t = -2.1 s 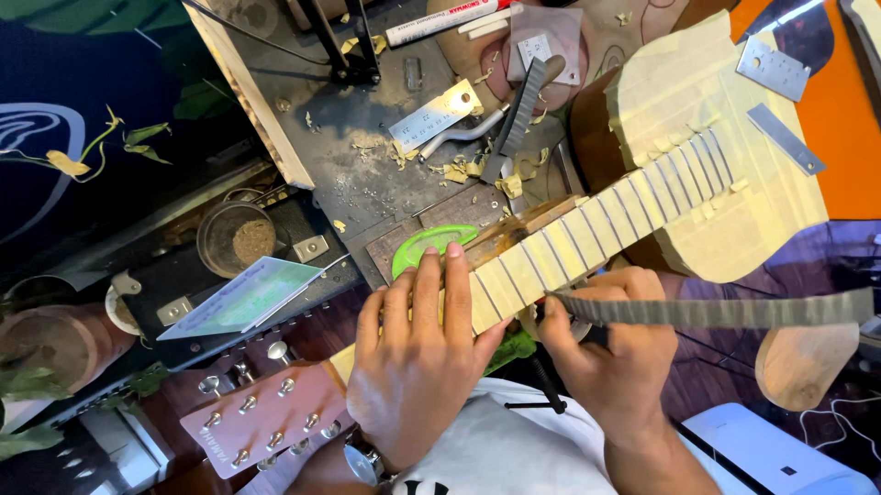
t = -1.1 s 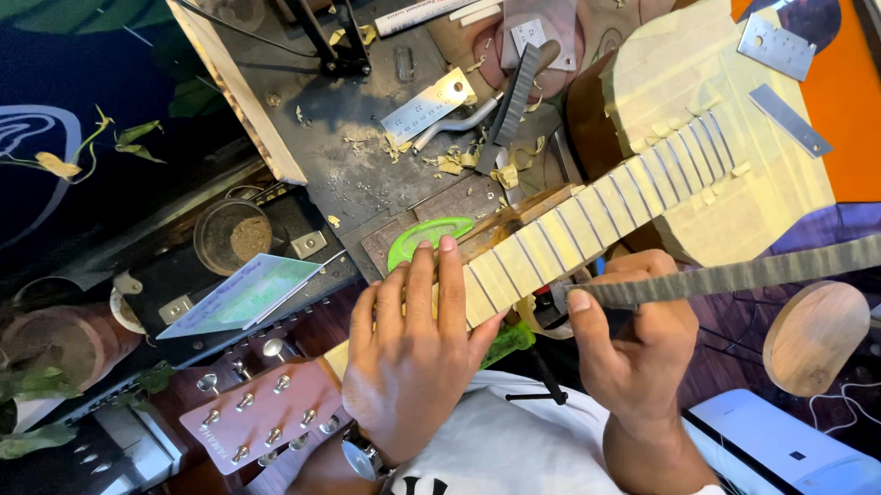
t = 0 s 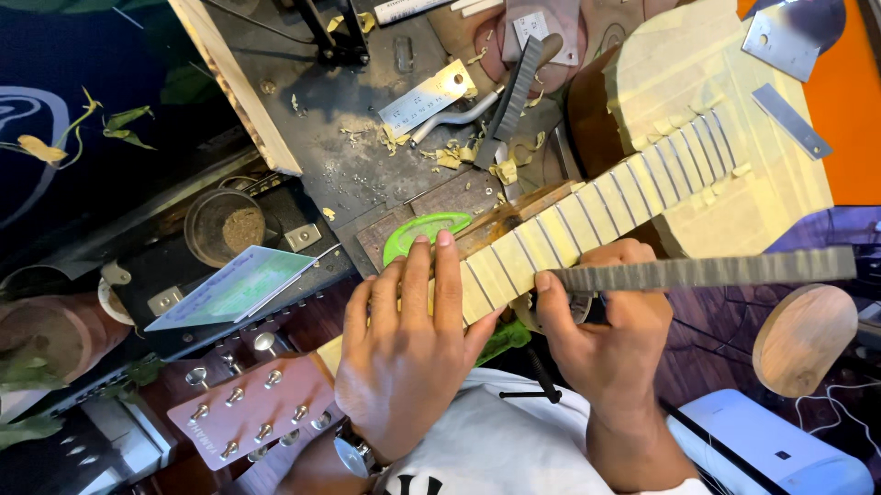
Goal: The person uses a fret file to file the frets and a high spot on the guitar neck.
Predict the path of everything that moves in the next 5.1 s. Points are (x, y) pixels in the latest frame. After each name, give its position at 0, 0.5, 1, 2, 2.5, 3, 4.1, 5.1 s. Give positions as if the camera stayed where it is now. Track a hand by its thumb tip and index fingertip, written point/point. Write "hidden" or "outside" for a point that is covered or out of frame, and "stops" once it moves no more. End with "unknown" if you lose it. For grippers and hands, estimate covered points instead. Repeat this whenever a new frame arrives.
long gray abrasive strip (fret file): (702, 272) (711, 256) (688, 205) (738, 291) (712, 313) (689, 348) (430, 275) (482, 347)
left hand: (501, 296)/(442, 235) (498, 296)/(442, 235) (501, 298)/(445, 236) (505, 298)/(445, 235) (501, 296)/(446, 235) (504, 295)/(448, 233) (468, 292)/(449, 236) (476, 289)/(449, 238)
right hand: (543, 266)/(564, 286) (538, 258)/(560, 276) (534, 241)/(558, 260) (578, 289)/(593, 293) (550, 284)/(567, 284) (550, 281)/(561, 282) (534, 240)/(525, 250) (535, 270)/(529, 281)

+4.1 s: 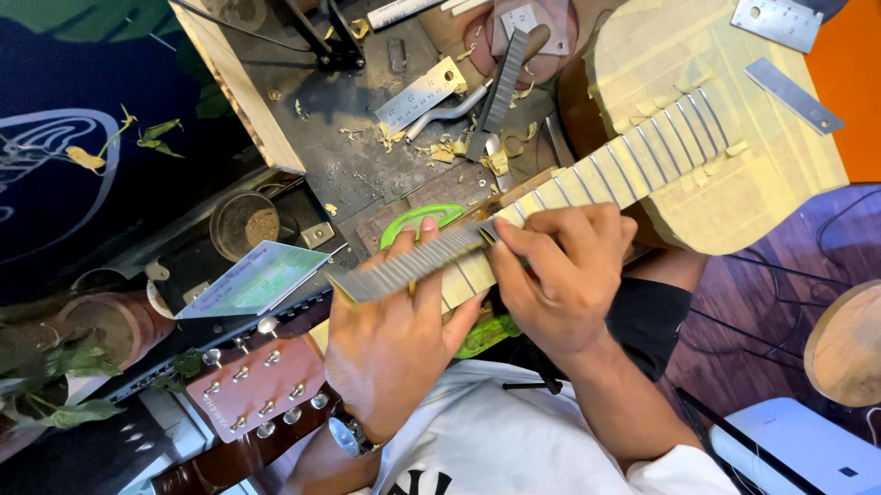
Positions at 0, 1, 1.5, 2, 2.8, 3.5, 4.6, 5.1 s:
long gray abrasive strip (fret file): (413, 263) (464, 332) (726, 280) (683, 200) (683, 238) (633, 186) (624, 190) (721, 267)
left hand: (452, 280)/(430, 225) (459, 275)/(429, 226) (487, 286)/(426, 224) stops
right hand: (515, 227)/(504, 236) (517, 256)/(511, 267) (564, 275)/(578, 286) (547, 260)/(559, 274) (537, 263)/(558, 288) (515, 234)/(541, 275) (511, 234)/(530, 259) (568, 288)/(572, 303)

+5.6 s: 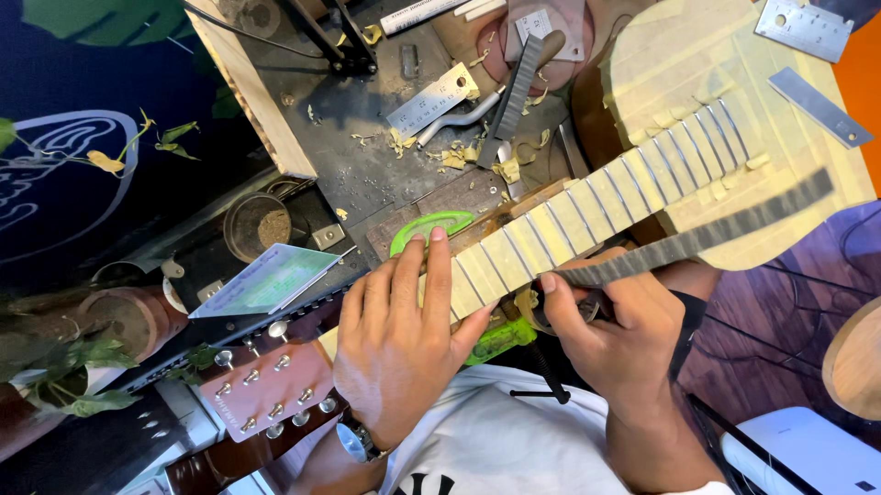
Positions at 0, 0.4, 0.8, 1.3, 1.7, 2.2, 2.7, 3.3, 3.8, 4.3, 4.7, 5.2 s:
long gray abrasive strip (fret file): (699, 239) (696, 237) (700, 236) (732, 299) (712, 277) (448, 371) (433, 349) (414, 259) (769, 251) (719, 289) (712, 300) (700, 236)
left hand: (492, 294)/(438, 232) (495, 298)/(436, 234) (497, 300)/(439, 233) (501, 303)/(439, 235) (497, 300)/(438, 232) (495, 304)/(437, 234) (488, 298)/(438, 234) (494, 299)/(441, 250) (495, 298)/(438, 234) stops
right hand: (559, 271)/(557, 276) (540, 271)/(560, 297) (537, 268)/(564, 304) (569, 307)/(577, 311) (548, 283)/(549, 281) (537, 281)/(533, 280) (529, 275)/(527, 274) (503, 237)/(508, 254) (618, 291)/(637, 289) (552, 287)/(556, 298) (542, 280)/(559, 293) (541, 261)/(560, 300)

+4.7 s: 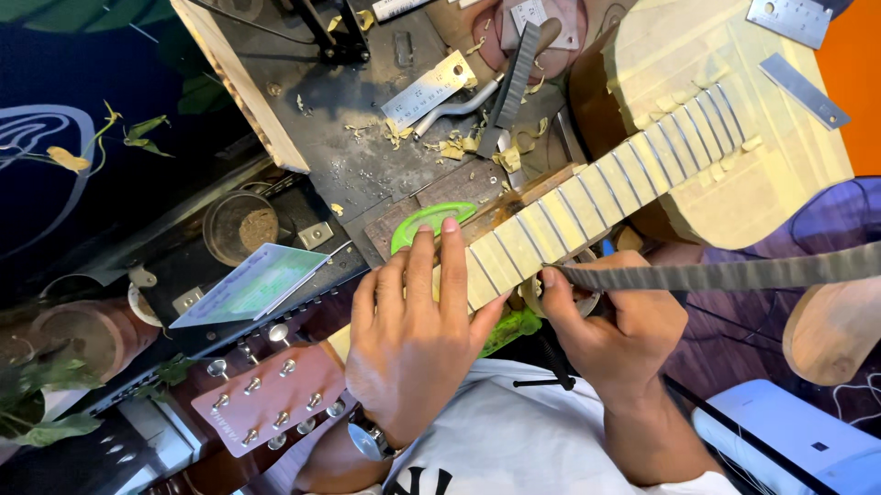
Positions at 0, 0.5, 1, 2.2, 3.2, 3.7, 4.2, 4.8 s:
long gray abrasive strip (fret file): (723, 275) (711, 213) (697, 175) (640, 226) (747, 301) (737, 287) (740, 296) (752, 298)
right hand: (552, 265)/(569, 277) (551, 246)/(573, 283) (543, 226)/(571, 272) (528, 220)/(559, 262) (595, 304)/(620, 342) (613, 314)/(632, 340) (618, 319)/(641, 346) (595, 303)/(602, 320)

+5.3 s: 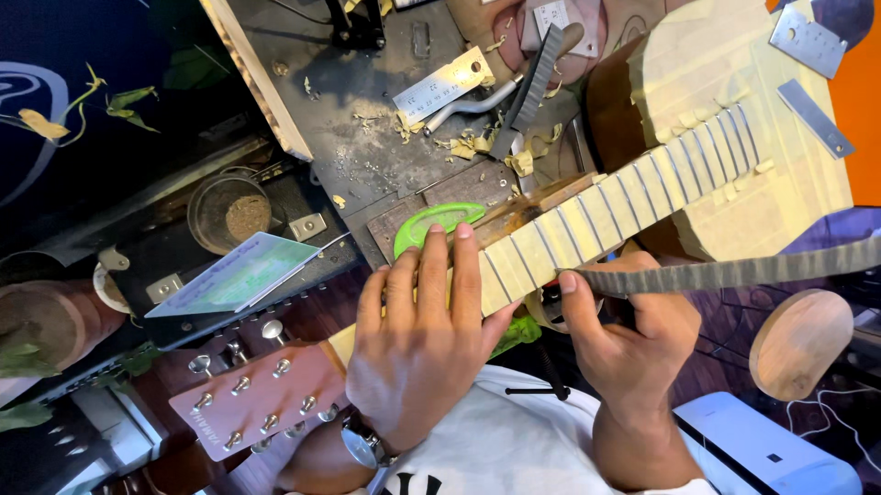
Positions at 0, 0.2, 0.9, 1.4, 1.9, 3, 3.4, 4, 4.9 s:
long gray abrasive strip (fret file): (730, 272) (728, 276) (715, 173) (726, 240) (729, 226) (729, 279) (730, 250) (737, 246) (596, 228)
right hand: (568, 269)/(576, 285) (568, 265)/(579, 283) (556, 226)/(595, 283) (560, 245)/(602, 300) (562, 244)/(595, 296) (690, 333)/(668, 340) (618, 293)/(621, 313) (581, 269)/(589, 284) (572, 271)/(586, 287)

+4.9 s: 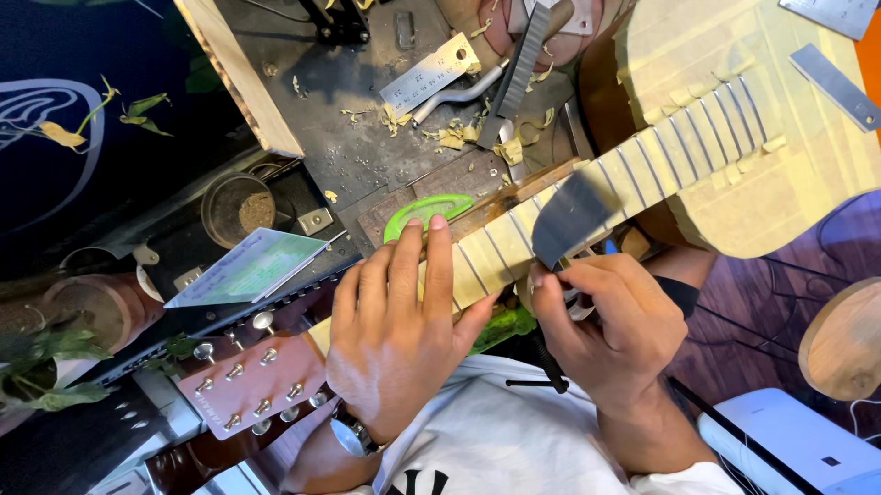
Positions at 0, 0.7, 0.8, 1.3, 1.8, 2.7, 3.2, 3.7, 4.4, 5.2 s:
long gray abrasive strip (fret file): (571, 217) (416, 335) (416, 331) (417, 346) (454, 374) (406, 288) (661, 210) (670, 241) (704, 316) (729, 292)
left hand: (499, 292)/(437, 219) (484, 273)/(438, 223) (488, 274)/(438, 220) (471, 269)/(438, 219) (498, 288)/(437, 220) (495, 278)/(439, 226) (507, 290)/(451, 225) (501, 283)/(446, 223) (493, 286)/(429, 222) (498, 289)/(433, 218)
right hand: (547, 262)/(561, 278) (549, 275)/(545, 271) (548, 279)/(545, 267) (551, 288)/(545, 267) (552, 289)/(545, 271) (531, 237)/(525, 234) (628, 327)/(631, 340) (624, 379)/(677, 362) (585, 306)/(618, 304) (548, 272)/(554, 278)

